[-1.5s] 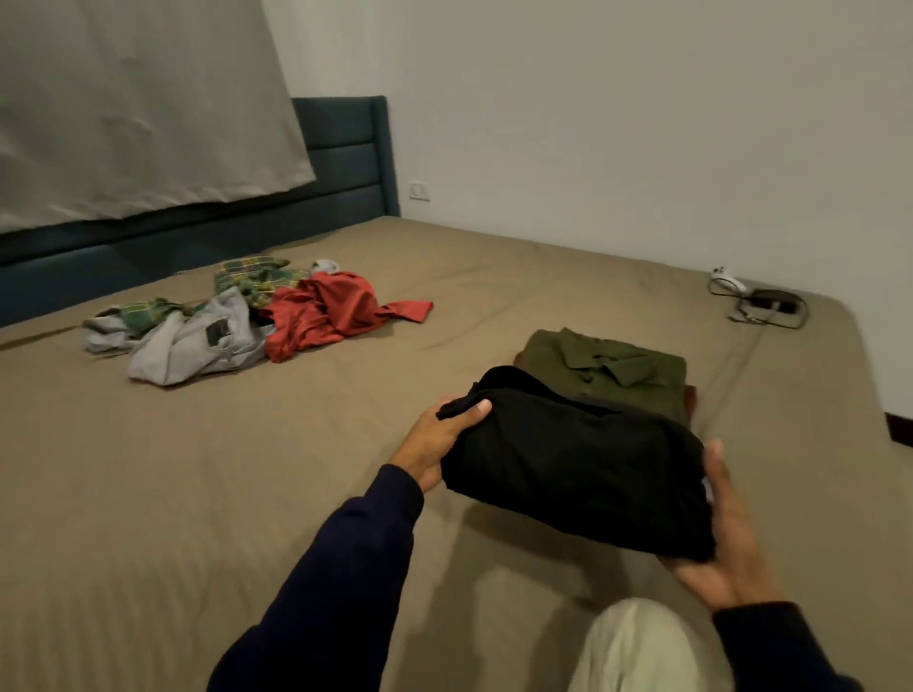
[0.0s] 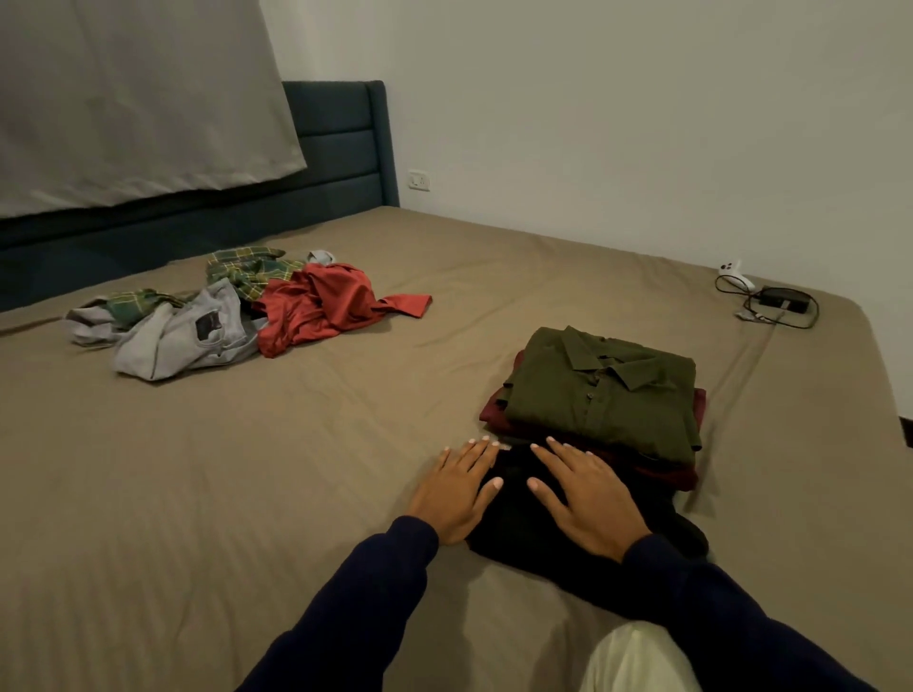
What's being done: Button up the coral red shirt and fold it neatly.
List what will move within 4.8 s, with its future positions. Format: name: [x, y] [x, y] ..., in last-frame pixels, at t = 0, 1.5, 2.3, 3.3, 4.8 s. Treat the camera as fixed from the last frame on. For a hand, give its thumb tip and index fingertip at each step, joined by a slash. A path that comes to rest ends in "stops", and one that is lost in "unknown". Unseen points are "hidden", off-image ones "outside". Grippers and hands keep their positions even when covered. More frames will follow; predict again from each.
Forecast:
coral red button-up shirt: [325, 304] [269, 315] [63, 588] outside outside
left hand: [496, 477]/[493, 438] [266, 328]/[282, 345] [118, 456]/[150, 449] outside outside
right hand: [533, 479]/[534, 443] [269, 381]/[273, 376] [121, 556]/[91, 393] [201, 312]/[227, 208] outside

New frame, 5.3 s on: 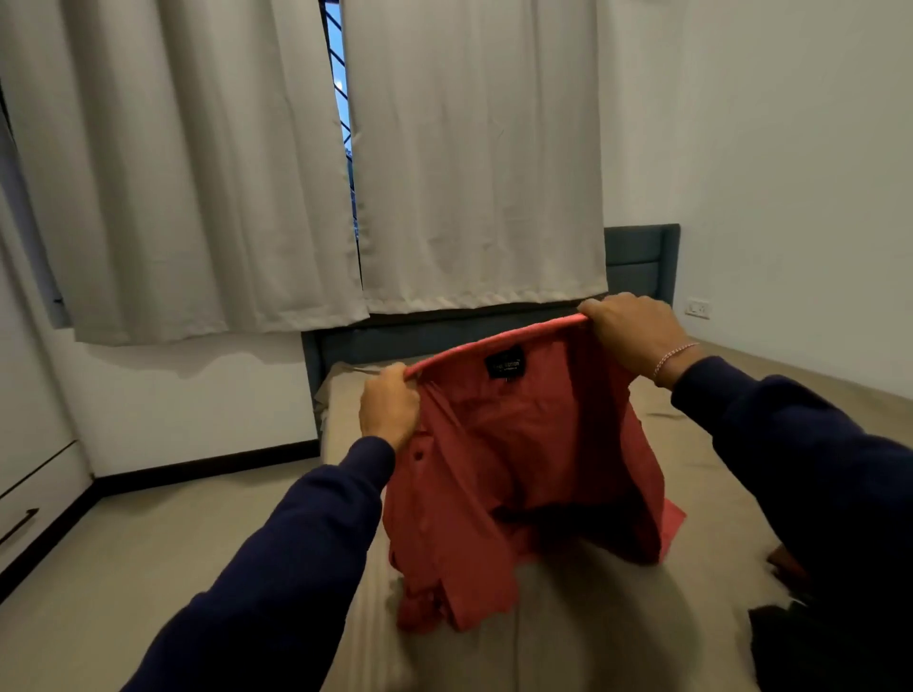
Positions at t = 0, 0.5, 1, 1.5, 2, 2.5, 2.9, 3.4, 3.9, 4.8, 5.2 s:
coral red button-up shirt: [514, 457] [517, 398] [510, 436] [506, 544] [490, 577] [490, 581] [493, 569] [491, 574] [492, 577] stops
left hand: [410, 381]/[416, 387] [400, 196]/[415, 214] [485, 128]/[490, 149] [459, 450]/[470, 450] [500, 610]/[440, 580] [475, 582]/[457, 565] [484, 556]/[484, 545] [518, 638]/[528, 645] stops
right hand: [596, 314]/[594, 319] [610, 183]/[607, 205] [587, 130]/[576, 147] [531, 415]/[529, 410] [514, 629]/[547, 615] [545, 593]/[563, 617] [553, 576]/[553, 552] [541, 628]/[548, 650] [541, 635]/[541, 658] [535, 651]/[535, 645] [525, 653]/[533, 649]

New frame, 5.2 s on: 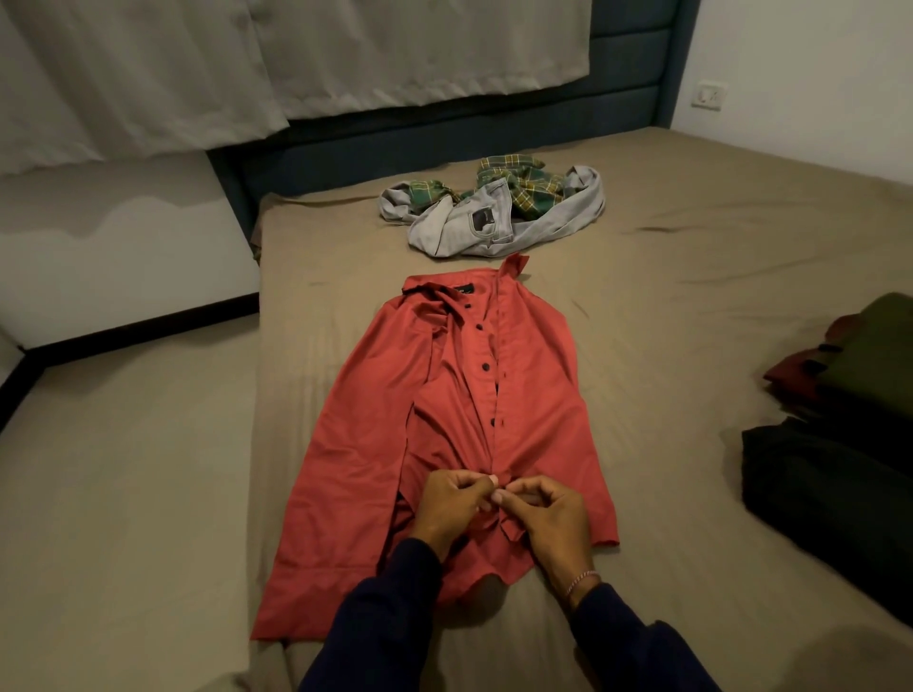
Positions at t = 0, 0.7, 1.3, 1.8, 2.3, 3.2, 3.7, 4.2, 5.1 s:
coral red button-up shirt: [454, 431] [454, 432] [455, 431] [456, 432] [453, 435] [455, 459] stops
left hand: [494, 480]/[502, 494] [493, 470]/[495, 501] [493, 489]/[502, 496] [491, 490]/[495, 503] [487, 483]/[489, 506] [488, 515]/[486, 539] [496, 476]/[498, 474] [511, 463]/[516, 475] [500, 467]/[506, 475]
right hand: [495, 497]/[504, 492] [498, 495]/[503, 478] [507, 489]/[511, 498] [502, 487]/[503, 496] [501, 494]/[499, 475] [518, 515]/[521, 532] [515, 489]/[522, 500] [531, 463]/[524, 467] [521, 468]/[513, 469]

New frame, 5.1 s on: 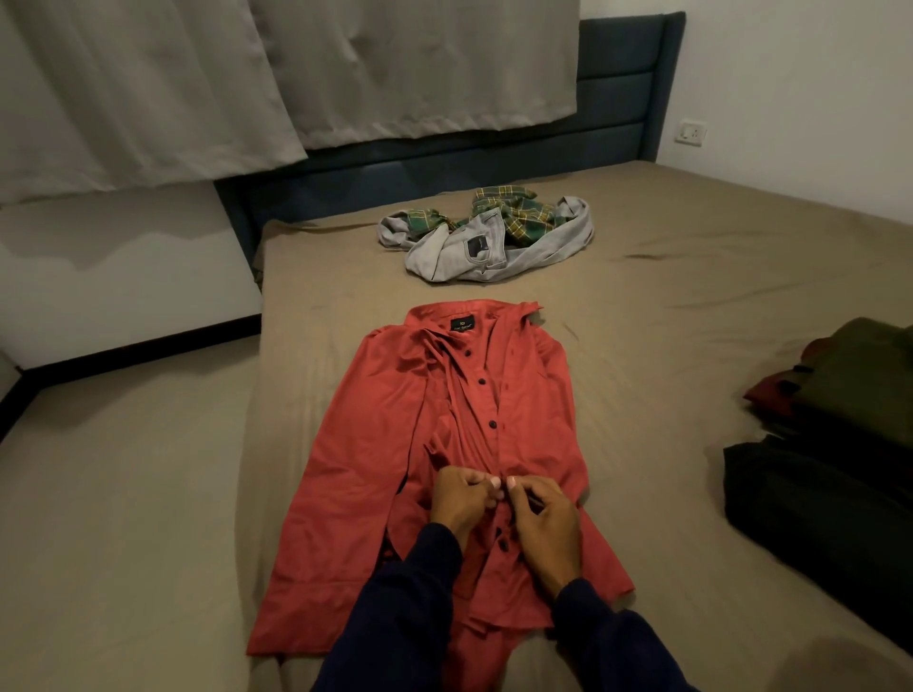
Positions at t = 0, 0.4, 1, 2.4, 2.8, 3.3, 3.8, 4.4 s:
left hand: [493, 484]/[499, 491] [499, 470]/[500, 491] [491, 474]/[491, 493] [489, 432]/[491, 437] [498, 434]/[505, 440] [501, 426]/[504, 438] [494, 431]/[496, 445] [505, 435]/[496, 441]
right hand: [513, 484]/[505, 485] [504, 499]/[494, 496] [503, 498]/[501, 491] [512, 428]/[508, 433] [512, 434]/[506, 429] [501, 447]/[495, 436] [505, 452]/[506, 436] [509, 448]/[500, 439]

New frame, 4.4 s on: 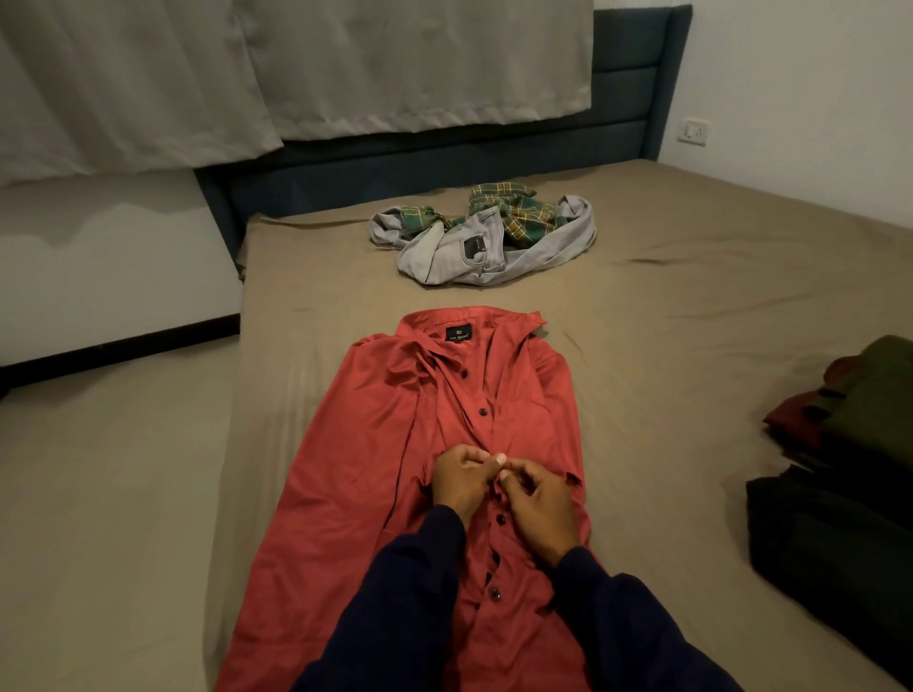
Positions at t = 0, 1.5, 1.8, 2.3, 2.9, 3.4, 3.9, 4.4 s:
coral red button-up shirt: [449, 514] [451, 500] [451, 500] [451, 501] [452, 500] [452, 503] [454, 570] [458, 572]
left hand: [503, 459]/[492, 466] [487, 423]/[493, 430] [484, 425]/[488, 443] [493, 413]/[493, 433] [485, 418]/[490, 437] [491, 429]/[491, 440] [513, 532]/[505, 555] [494, 473]/[487, 486]
right hand: [507, 475]/[497, 465] [504, 417]/[498, 415] [501, 425]/[494, 421] [497, 435]/[494, 423] [490, 438]/[495, 428] [491, 447]/[494, 444] [520, 524]/[520, 505] [516, 456]/[522, 493]

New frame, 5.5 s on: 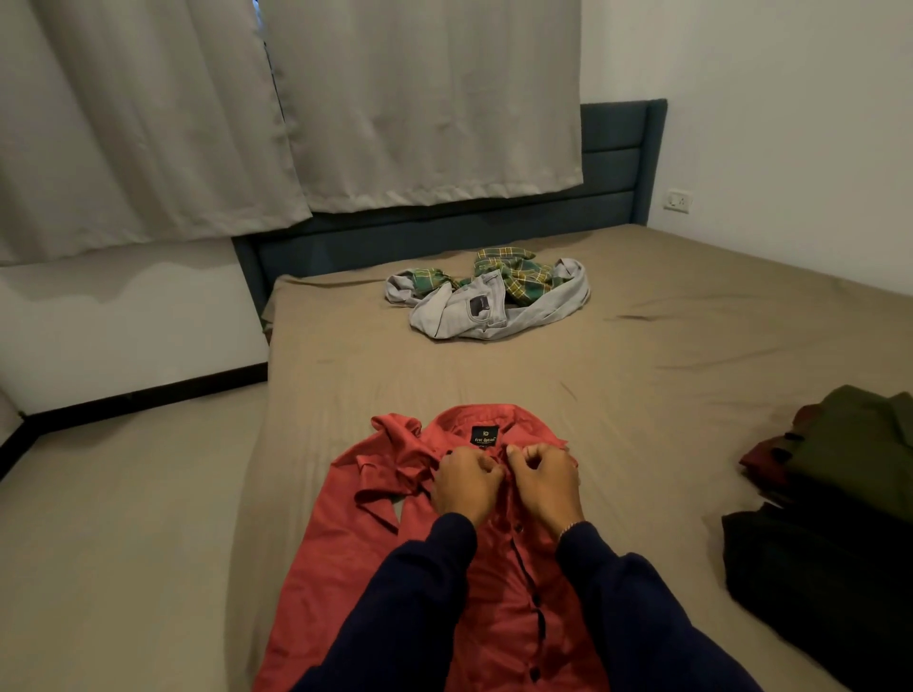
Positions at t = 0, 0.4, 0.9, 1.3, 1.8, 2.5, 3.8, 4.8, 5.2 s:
coral red button-up shirt: [468, 578] [467, 578] [465, 583] [465, 582] [465, 584] [465, 578] [470, 571] [468, 557] [463, 558]
left hand: [495, 468]/[488, 486] [495, 481]/[503, 497] [497, 489]/[500, 505] [501, 487]/[488, 518] [499, 502]/[503, 517] [497, 505]/[501, 526] [465, 472]/[470, 485] [496, 462]/[492, 461] [491, 463]/[491, 452]
right hand: [512, 446]/[518, 480] [514, 474]/[517, 493] [518, 487]/[507, 502] [506, 510]/[495, 508] [506, 528]/[502, 508] [506, 516]/[498, 511] [524, 451]/[526, 455] [508, 449]/[508, 469] [500, 457]/[496, 473]

